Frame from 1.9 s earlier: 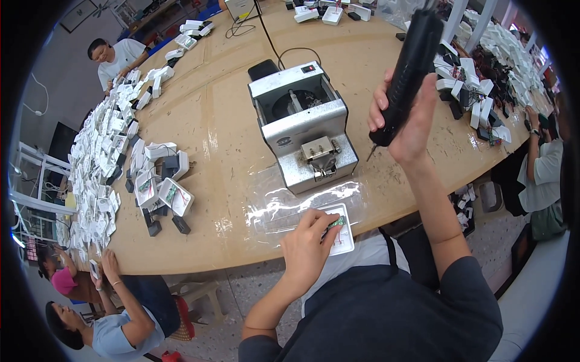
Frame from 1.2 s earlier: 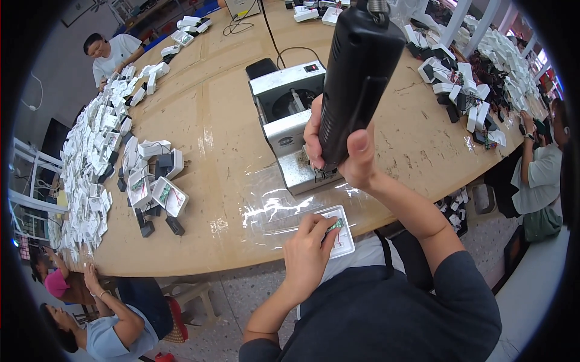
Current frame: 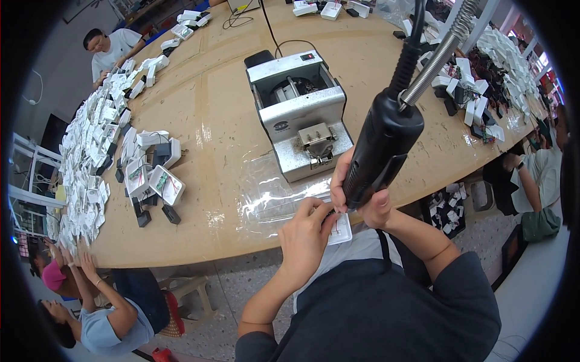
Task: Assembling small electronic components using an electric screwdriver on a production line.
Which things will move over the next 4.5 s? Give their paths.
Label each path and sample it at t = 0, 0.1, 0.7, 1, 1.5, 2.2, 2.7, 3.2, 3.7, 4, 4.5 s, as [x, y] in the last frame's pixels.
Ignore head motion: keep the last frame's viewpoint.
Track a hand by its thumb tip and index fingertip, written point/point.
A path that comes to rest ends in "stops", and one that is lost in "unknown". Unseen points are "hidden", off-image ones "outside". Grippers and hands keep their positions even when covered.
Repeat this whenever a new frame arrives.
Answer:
black electric screwdriver: [375, 145] [378, 152] [379, 188] [401, 130] [392, 98] stops
white plastic housing with circuit board: [337, 226] [338, 226] [339, 230] [292, 235] [152, 130] stops
white plastic housing with circuit board: hidden hidden hidden hidden hidden [422, 108] [420, 145] [422, 179] [328, 212] [312, 225] [335, 215]
white plastic housing with circuit board: hidden hidden hidden hidden hidden [425, 134] [425, 147] [424, 159] stops
white plastic housing with circuit board: hidden hidden hidden hidden hidden [412, 93] [404, 112] [397, 115] [414, 91] stops
left hand: [336, 215]/[330, 209] [336, 216]/[331, 209] [334, 217]/[332, 210] [294, 231]/[290, 221] [239, 196]/[237, 180] [418, 191]/[401, 146] [427, 154]/[411, 126] [418, 200]/[418, 160] [329, 228]/[319, 207] [297, 235]/[317, 221] [319, 261]/[301, 236]

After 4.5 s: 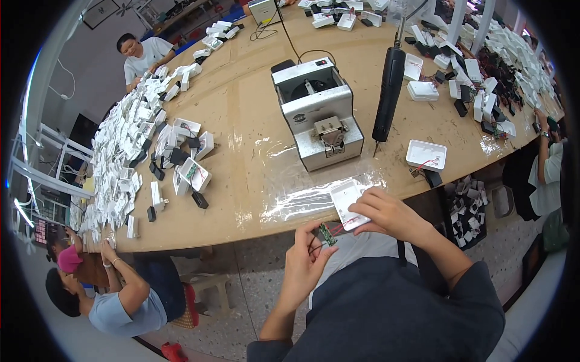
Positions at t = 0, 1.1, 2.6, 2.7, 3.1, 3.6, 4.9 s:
black electric screwdriver: [389, 94] [389, 94] [341, 72] [339, 75] [372, 96] [379, 140] [394, 75]
white plastic housing with circuit board: [350, 205] [342, 207] [349, 212] [350, 211] [349, 210] [352, 216] [199, 150]
left hand: [333, 248]/[317, 223] [339, 206]/[335, 198] [347, 211]/[344, 201] [347, 211]/[343, 201] [348, 208]/[343, 202] [347, 210]/[342, 202] [328, 199]/[321, 174]
right hand: [359, 239]/[352, 209] [356, 226]/[356, 193] [360, 100]/[315, 94] [360, 106]/[311, 98] [393, 138]/[338, 124] [393, 181]/[349, 160] [435, 162]/[436, 147]

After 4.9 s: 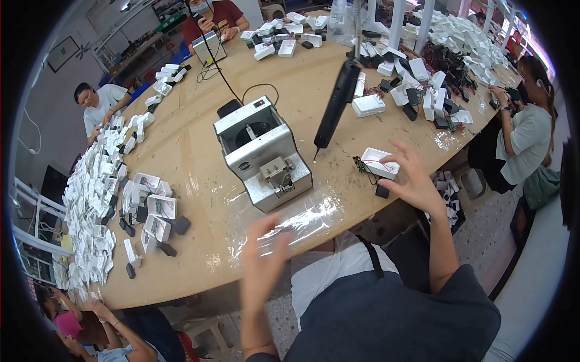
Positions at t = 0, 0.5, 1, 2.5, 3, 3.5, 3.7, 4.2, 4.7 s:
black electric screwdriver: [336, 104] [336, 104] [336, 104] [284, 101] [276, 113] [314, 162] [316, 176] [316, 195] [349, 151]
white plastic housing with circuit board: [381, 164] [348, 201] [295, 247] [300, 246] [300, 244] [303, 249] [304, 250] [306, 252] [246, 257]
left hand: [285, 238]/[274, 215] [331, 209]/[317, 196] [289, 237]/[286, 220] [304, 245]/[301, 235] [303, 244]/[300, 234] [303, 244]/[299, 232] [303, 244]/[298, 232] [303, 244]/[298, 234] [232, 251]/[228, 243]
right hand: [387, 175]/[386, 159] [353, 231]/[357, 221] [305, 269]/[301, 245] [296, 119]/[258, 118] [280, 144]/[253, 136] [323, 208]/[280, 187] [324, 218]/[287, 198] [317, 234]/[291, 217] [362, 165]/[321, 162]

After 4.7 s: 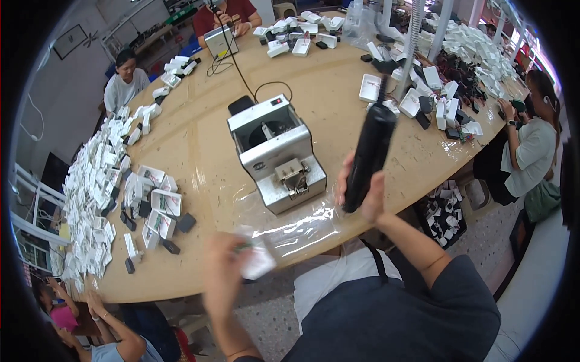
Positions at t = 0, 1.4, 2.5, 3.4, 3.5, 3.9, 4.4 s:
black electric screwdriver: [369, 156] [352, 113] [352, 113] [352, 113] [352, 113] [353, 111] [322, 100]
white plastic housing with circuit board: [255, 258] [147, 203] stops
left hand: [241, 251]/[236, 243] [304, 270]/[290, 244] [304, 254]/[307, 231] [311, 246]/[305, 232] [311, 245]/[305, 230] [314, 244]/[308, 235] [317, 245]/[309, 238]
right hand: [382, 171]/[338, 165] [323, 233]/[309, 223] [324, 272]/[313, 241] [326, 272]/[313, 235] [329, 269]/[317, 227] [357, 98]/[348, 99] [343, 104]/[299, 96]

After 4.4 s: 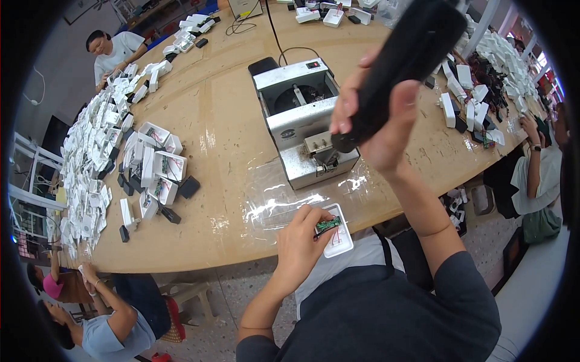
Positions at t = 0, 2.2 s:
black electric screwdriver: [399, 72] [386, 196]
right hand: [420, 83]/[354, 62] [377, 232]/[336, 185]

